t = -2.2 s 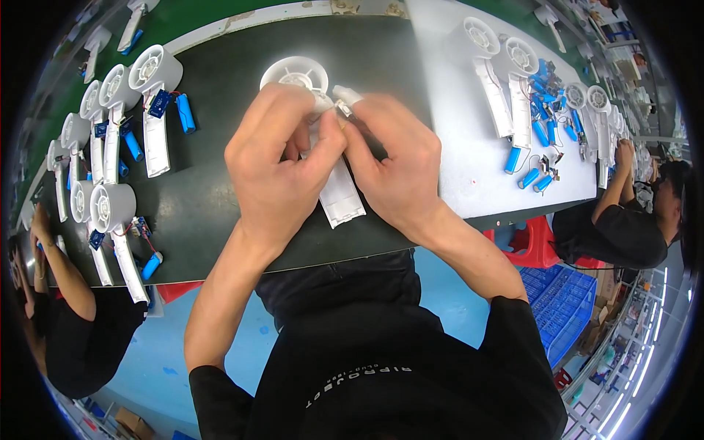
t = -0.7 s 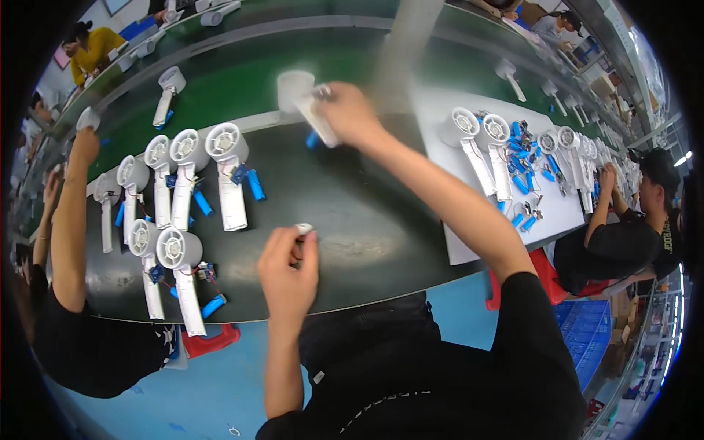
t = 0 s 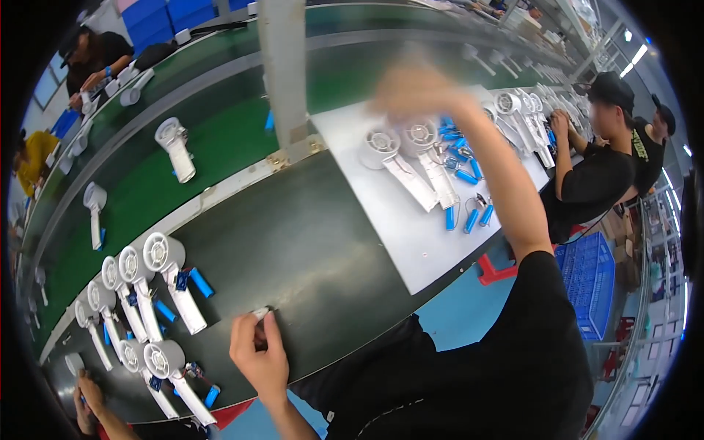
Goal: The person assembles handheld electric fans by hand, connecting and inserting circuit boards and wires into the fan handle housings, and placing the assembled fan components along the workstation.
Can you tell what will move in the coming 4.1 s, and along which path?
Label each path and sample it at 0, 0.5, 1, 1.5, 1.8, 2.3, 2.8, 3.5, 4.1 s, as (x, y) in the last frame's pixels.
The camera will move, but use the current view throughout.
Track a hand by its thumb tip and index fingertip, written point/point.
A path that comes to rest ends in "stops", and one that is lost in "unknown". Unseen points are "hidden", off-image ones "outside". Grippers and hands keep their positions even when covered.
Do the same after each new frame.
white fan housing: hidden (419, 54) (326, 229) (289, 265) (300, 269) (297, 269) (302, 271) (304, 275) (291, 280)
circuit board with blue battery: (486, 213) (486, 213) (486, 213) (479, 209) (483, 210) (425, 255) (349, 253) (329, 242) (346, 250)
left hand: (268, 317)/(263, 321) (271, 309)/(269, 315) (318, 240)/(275, 207) (277, 258)/(245, 228) (261, 276)/(248, 261) (312, 278)/(310, 271) (307, 266)/(292, 245) (300, 268)/(277, 242) (296, 265)/(291, 263)
right hand: (362, 112)/(382, 117) (424, 62)/(429, 57) (370, 276)/(373, 223) (495, 198)/(501, 199) (501, 193)/(501, 188) (415, 219)/(401, 211) (309, 251)/(316, 252) (309, 256)/(316, 250) (310, 237)/(309, 252)

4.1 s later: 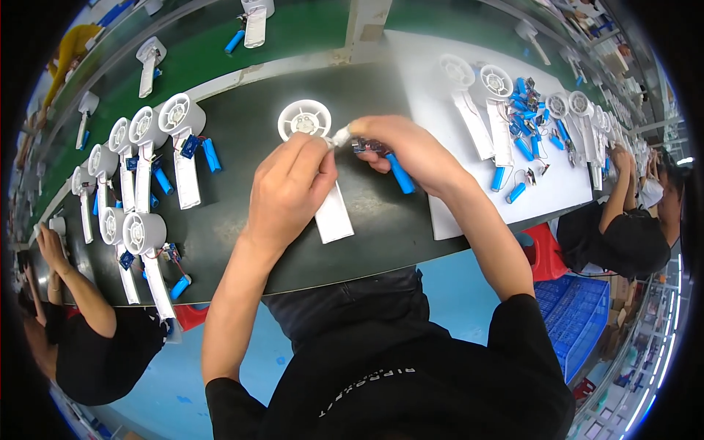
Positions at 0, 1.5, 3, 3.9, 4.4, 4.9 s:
white fan housing: (317, 170) (330, 174) (323, 171) (337, 171) stops
circuit board with blue battery: (388, 162) (368, 173) (372, 164) (354, 142) stops
left hand: (328, 157)/(325, 150) (341, 158)/(334, 150) (335, 156)/(326, 148) (340, 149)/(331, 137) stops
right hand: (355, 132)/(348, 149) (354, 155)/(366, 138) (367, 148)/(366, 137) (357, 150)/(360, 140) stops

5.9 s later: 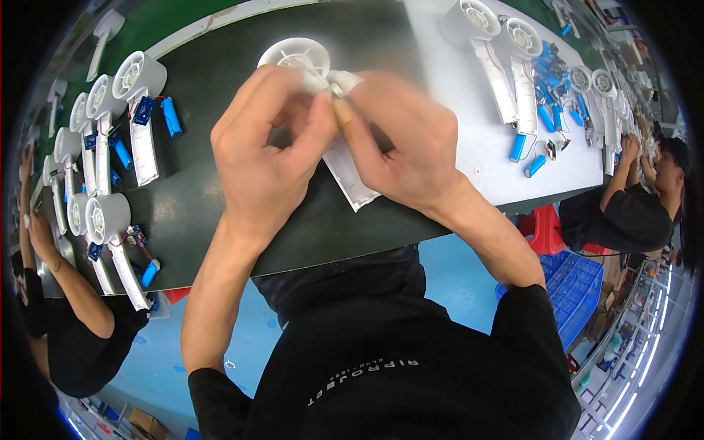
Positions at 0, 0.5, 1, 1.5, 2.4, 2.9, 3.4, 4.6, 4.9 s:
white fan housing: (324, 130) (323, 132) (236, 141) outside hidden hidden hidden hidden hidden
white fan housing: hidden hidden hidden hidden hidden hidden outside (280, 129) (280, 129)
circuit board with blue battery: (337, 90) (341, 88) (279, 133) (162, 90) (70, 71) stops
circuit board with blue battery: (537, 163) (537, 163) (537, 163) (537, 163) (537, 163) hidden hidden (528, 148) (541, 152)
left hand: (325, 100)/(313, 91) (329, 98)/(315, 94) (231, 80)/(215, 65) (242, 96)/(234, 92) (276, 110)/(261, 106) (288, 105)/(274, 114) (312, 70)/(290, 75) (221, 113)/(216, 91) (244, 137)/(239, 119)
right hand: (346, 109)/(349, 94) (352, 105)/(344, 89) (339, 134)/(346, 85) outside outside/(538, 8) (545, 23)/(550, 24) (574, 17)/(561, 8) (540, 144)/(550, 144) (575, 146)/(564, 135)

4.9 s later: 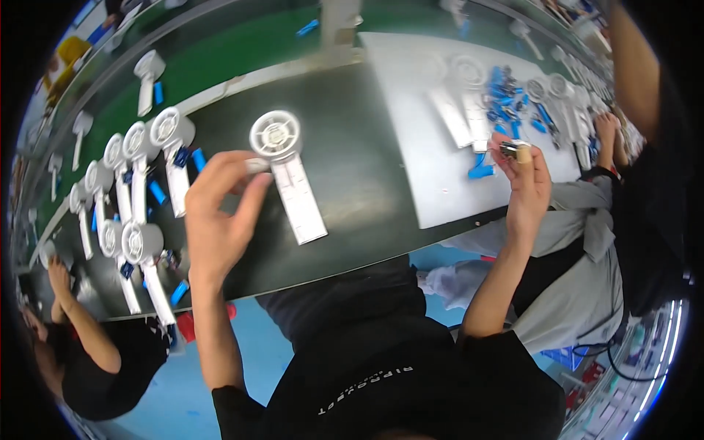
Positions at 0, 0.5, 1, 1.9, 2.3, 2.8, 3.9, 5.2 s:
circuit board with blue battery: (495, 161) (371, 195) (338, 150) (327, 173) (325, 174) (325, 174) (314, 152) (329, 164)
left hand: (262, 180)/(259, 167) (293, 184)/(289, 175) (302, 170)/(292, 164) (306, 157)/(299, 154) (306, 158)/(299, 155) unknown
right hand: (522, 146)/(512, 140) (343, 163)/(336, 161) (313, 156)/(323, 154) (320, 156)/(320, 143) (318, 162)/(322, 149) (316, 160)/(322, 146) (315, 165)/(314, 151) (313, 169)/(316, 139)

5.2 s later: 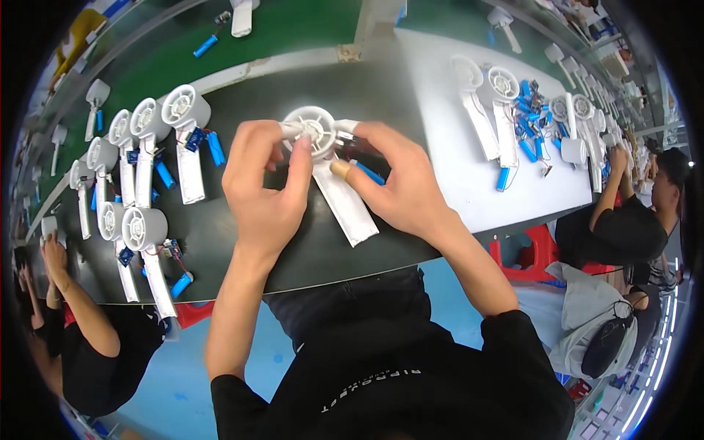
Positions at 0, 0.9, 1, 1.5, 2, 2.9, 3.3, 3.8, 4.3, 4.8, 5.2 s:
circuit board with blue battery: (361, 163) (349, 209) (337, 207) (299, 207) (299, 209) (300, 195) (303, 192) (303, 192) (304, 190) (311, 170) (319, 165)
left hand: (311, 146)/(297, 133) (337, 199)/(305, 169) (362, 215)/(324, 175) (321, 210)/(309, 194) (315, 207)/(305, 181) (333, 214)/(288, 155) (331, 213)/(283, 157) (322, 209)/(285, 154) (323, 206)/(284, 141) (305, 173)/(280, 129) (307, 167)/(269, 128)
right hand: (344, 166)/(351, 134) (348, 163)/(341, 173) (342, 164)/(333, 171) (334, 184)/(330, 177) (344, 184)/(341, 170) (344, 191)/(351, 175) (341, 182)/(343, 174) (339, 181)/(339, 179) (338, 180)/(338, 173) (337, 178)/(333, 166) (342, 154)/(345, 151)

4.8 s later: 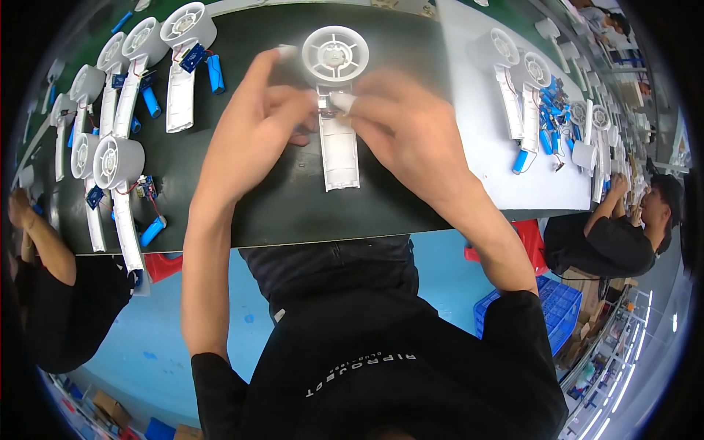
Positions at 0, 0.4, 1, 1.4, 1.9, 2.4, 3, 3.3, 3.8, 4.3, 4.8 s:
white fan housing: (336, 107) (333, 106) outside outside stops
white fan housing: outside outside outside outside hidden outside (339, 110) (337, 112) stops
circuit board with blue battery: (326, 106) (332, 104) outside (113, 2) (113, 2) (113, 2) (113, 2) (113, 2) hidden hidden hidden
circuit board with blue battery: (122, 22) (122, 22) (122, 22) (122, 22) (97, 37) (129, 52) (291, 149) (280, 158) (304, 151) (316, 137) (316, 135)
left hand: (316, 109)/(293, 59) (318, 104)/(278, 59) outside outside (126, 7)/(111, 21) (224, 8)/outside (294, 124)/(299, 115) (288, 106)/(290, 102) (309, 123)/(305, 121) (333, 163)/(301, 99) (324, 159)/(297, 93)
right hand: (352, 121)/(351, 106) (364, 94)/(364, 94) (375, 92)/(365, 81) (367, 117)/(366, 113) (366, 116)/(367, 113) outside (313, 94)/(338, 48) (361, 102)/(364, 90) (342, 143)/(354, 123) (347, 138)/(348, 110) (347, 128)/(354, 109)

